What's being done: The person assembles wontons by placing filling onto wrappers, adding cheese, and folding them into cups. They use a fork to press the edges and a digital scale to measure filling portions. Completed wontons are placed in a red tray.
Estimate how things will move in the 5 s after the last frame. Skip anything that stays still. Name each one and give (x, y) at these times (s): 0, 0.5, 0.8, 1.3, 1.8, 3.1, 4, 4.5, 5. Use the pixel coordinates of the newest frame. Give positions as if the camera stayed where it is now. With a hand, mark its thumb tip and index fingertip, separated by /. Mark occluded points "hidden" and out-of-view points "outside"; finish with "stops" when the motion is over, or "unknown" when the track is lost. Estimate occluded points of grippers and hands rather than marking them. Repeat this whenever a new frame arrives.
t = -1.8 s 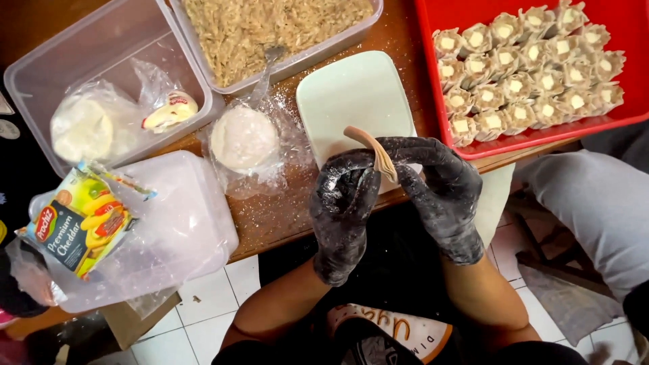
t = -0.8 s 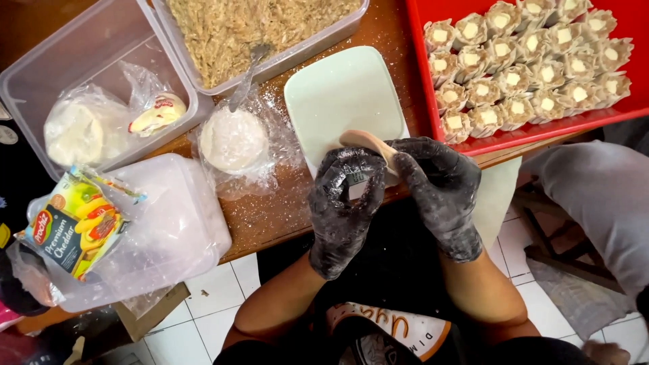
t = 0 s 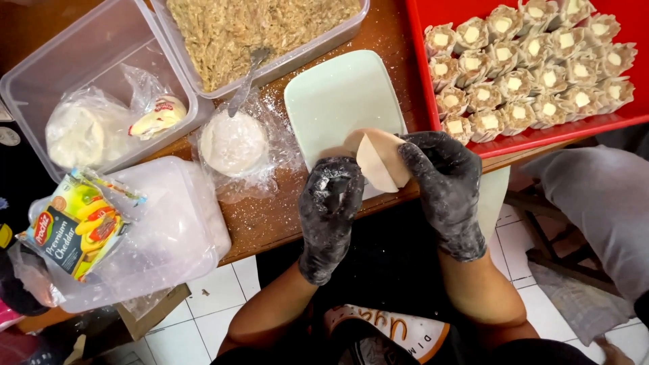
round wonton wrapper: (373, 166) (334, 184) (191, 219) (144, 230) (193, 212) (228, 205) (396, 113) (321, 168) (350, 165)
thin stack of round wonton wrappers: (388, 154) (386, 148) (322, 194) (252, 155) (266, 135) (237, 140) stops
left hand: (365, 176)/(356, 167) (321, 207)/(301, 191) (200, 258)/(185, 249) (165, 240)/(120, 261) (171, 240)/(166, 216) (238, 209)/(238, 192) (298, 179)/(334, 156) (301, 150)/(331, 125) (319, 155)/(359, 128)
right hand: (405, 142)/(409, 136) (393, 151)/(408, 129) (313, 190)/(311, 157) (257, 190)/(251, 166) (263, 155)/(270, 122) (250, 197)/(248, 174) (400, 139)/(412, 138) (357, 197)/(346, 186) (364, 142)/(361, 128)

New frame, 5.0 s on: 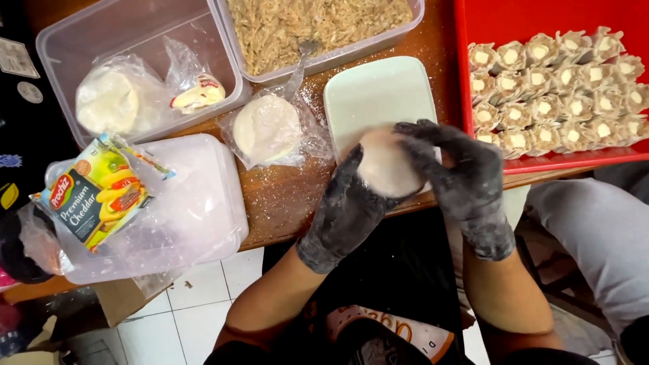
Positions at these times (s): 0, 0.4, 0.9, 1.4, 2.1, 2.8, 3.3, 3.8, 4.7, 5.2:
round wonton wrapper: (387, 163) (345, 145) (292, 144) (275, 132) (272, 124) (270, 122) (270, 129) (296, 128) (383, 137) (379, 134)
metal fork: (299, 67) (299, 67) (292, 67) outside (309, 12) (301, 28) (325, 8) outside (424, 192) (438, 204)
left hand: (358, 150)/(398, 130) (315, 130)/(359, 112) (257, 135)/(276, 106) (246, 127)/(254, 105) (247, 128)/(257, 103) (244, 128)/(253, 99) (242, 132)/(249, 106) (264, 133)/(277, 98) (392, 161)/(351, 117) (347, 115)/(386, 95)
right hand: (406, 142)/(404, 130) (356, 201)/(338, 177) (293, 97)/(295, 84) outside outside/(290, 22) (290, 34)/(281, 28) (318, 4)/outside outside (417, 214)/(417, 192) (451, 242)/(446, 219)

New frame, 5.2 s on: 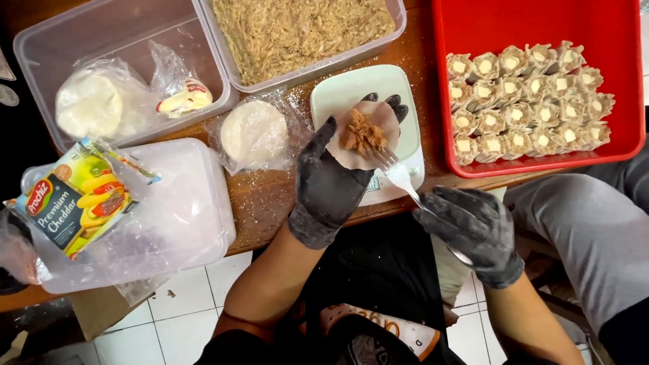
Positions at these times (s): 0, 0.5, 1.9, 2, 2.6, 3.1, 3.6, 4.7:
round wonton wrapper: (364, 136) (390, 157) (382, 139) (378, 139) (393, 159) (405, 170) (388, 157) (326, 135)
metal fork: (421, 204) (516, 166) (448, 184) (448, 186) (510, 166) (543, 168) (498, 134) (371, 27)
left hand: (333, 117)/(370, 98) (359, 130)/(409, 118) (349, 130)/(379, 101) (346, 130)/(375, 99) (361, 135)/(405, 122) (376, 142)/(423, 137) (357, 136)/(399, 117) (294, 127)/(324, 97)
right hand: (433, 239)/(428, 217) (596, 178)/(578, 186) (462, 179)/(455, 185) (463, 186)/(461, 183) (519, 156)/(535, 150) (585, 149)/(581, 154) (516, 116)/(510, 120) (386, 18)/(371, 15)

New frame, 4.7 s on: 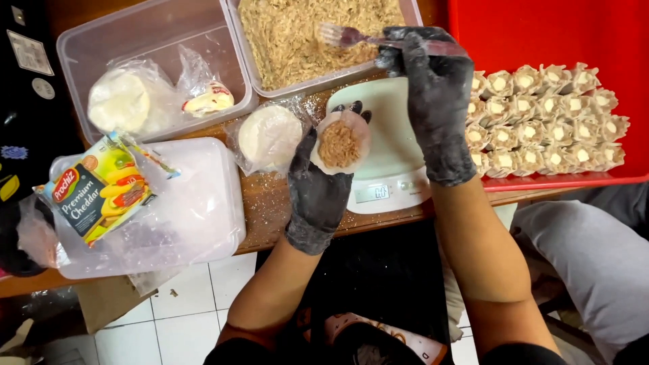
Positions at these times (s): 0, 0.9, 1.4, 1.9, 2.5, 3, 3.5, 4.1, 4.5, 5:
round wonton wrapper: (341, 143) (345, 145) (346, 142) (349, 142) (380, 170) (375, 163) (348, 153) (375, 169) (403, 129) (403, 129)
metal fork: (390, 43) (375, 60) (379, 37) (446, 31) (474, 120) (528, 96) (372, 58) (382, 68) stops
left hand: (311, 133)/(341, 107) (309, 133)/(345, 109) (310, 130)/(346, 107) (313, 129)/(349, 100) (335, 138)/(391, 130) (357, 171)/(356, 142) (345, 174)/(329, 143) (357, 178)/(352, 140) (303, 140)/(316, 104) (346, 137)/(351, 120)
right hand: (405, 35)/(391, 32) (374, 54)/(382, 54) (380, 25)/(382, 35) (465, 12)/(457, 22) (489, 75)/(475, 104) (551, 52)/(539, 84) (373, 68)/(367, 58) (396, 139)/(386, 111) (437, 106)/(433, 95) (460, 126)/(447, 114)

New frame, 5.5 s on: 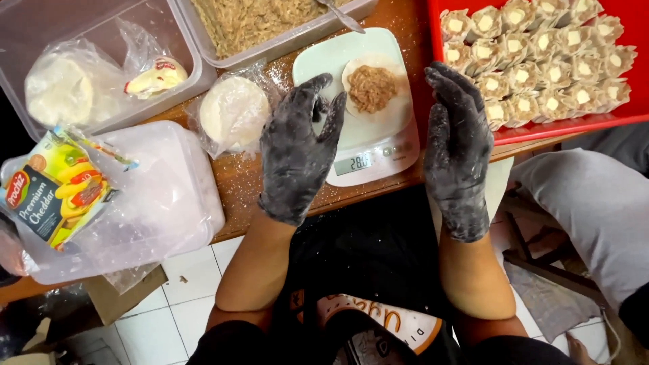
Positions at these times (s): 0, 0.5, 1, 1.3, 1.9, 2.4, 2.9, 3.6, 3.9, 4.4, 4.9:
metal fork: (341, 14) (341, 14) (341, 14) outside outside outside outside (420, 97) (439, 108) (460, 93) outside
left hand: (343, 100)/(328, 81) (348, 97)/(336, 111) (334, 91)/(331, 102) (318, 69)/(311, 72) (285, 67)/(276, 48) (290, 71)/(286, 51) (293, 75)/(283, 52) (313, 77)/(310, 60) (317, 84)/(315, 65) (315, 88)/(318, 63) (308, 83)/(311, 60)
right hand: (442, 105)/(430, 76) (448, 99)/(444, 71) (392, 48)/outside (325, 9)/outside outside outside outside (419, 82)/(408, 89) (449, 100)/(442, 101) (461, 82)/(454, 81) (322, 13)/outside

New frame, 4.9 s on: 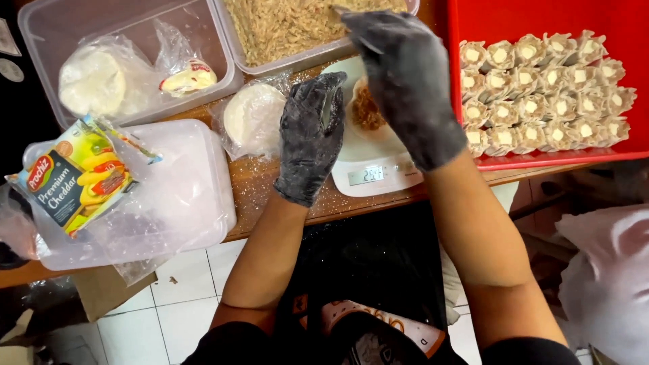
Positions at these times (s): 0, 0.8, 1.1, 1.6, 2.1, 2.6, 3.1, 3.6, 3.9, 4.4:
round wonton wrapper: (365, 106) (365, 106) (365, 106) (365, 106) (380, 106) (388, 124) (392, 135) (382, 139) (387, 152) (396, 157)
metal fork: (350, 15) (348, 41) stops
left hand: (336, 95)/(342, 74) (335, 99)/(341, 75) (349, 100)/(349, 83) (348, 100)/(347, 91) (348, 107)/(347, 111) (370, 111)/(368, 97) (333, 128)/(347, 103) (334, 112)/(382, 91) (361, 123)/(401, 103) (375, 124)/(422, 106)
right hand: (358, 33)/(348, 15) (393, 61)/(390, 31) (418, 55)/(420, 64) (437, 59)/(430, 57) (429, 86)/(419, 80) (466, 125)/(456, 90) (416, 159)/(451, 116) (417, 152)/(420, 136) (401, 159)/(413, 146) (418, 151)/(418, 141)

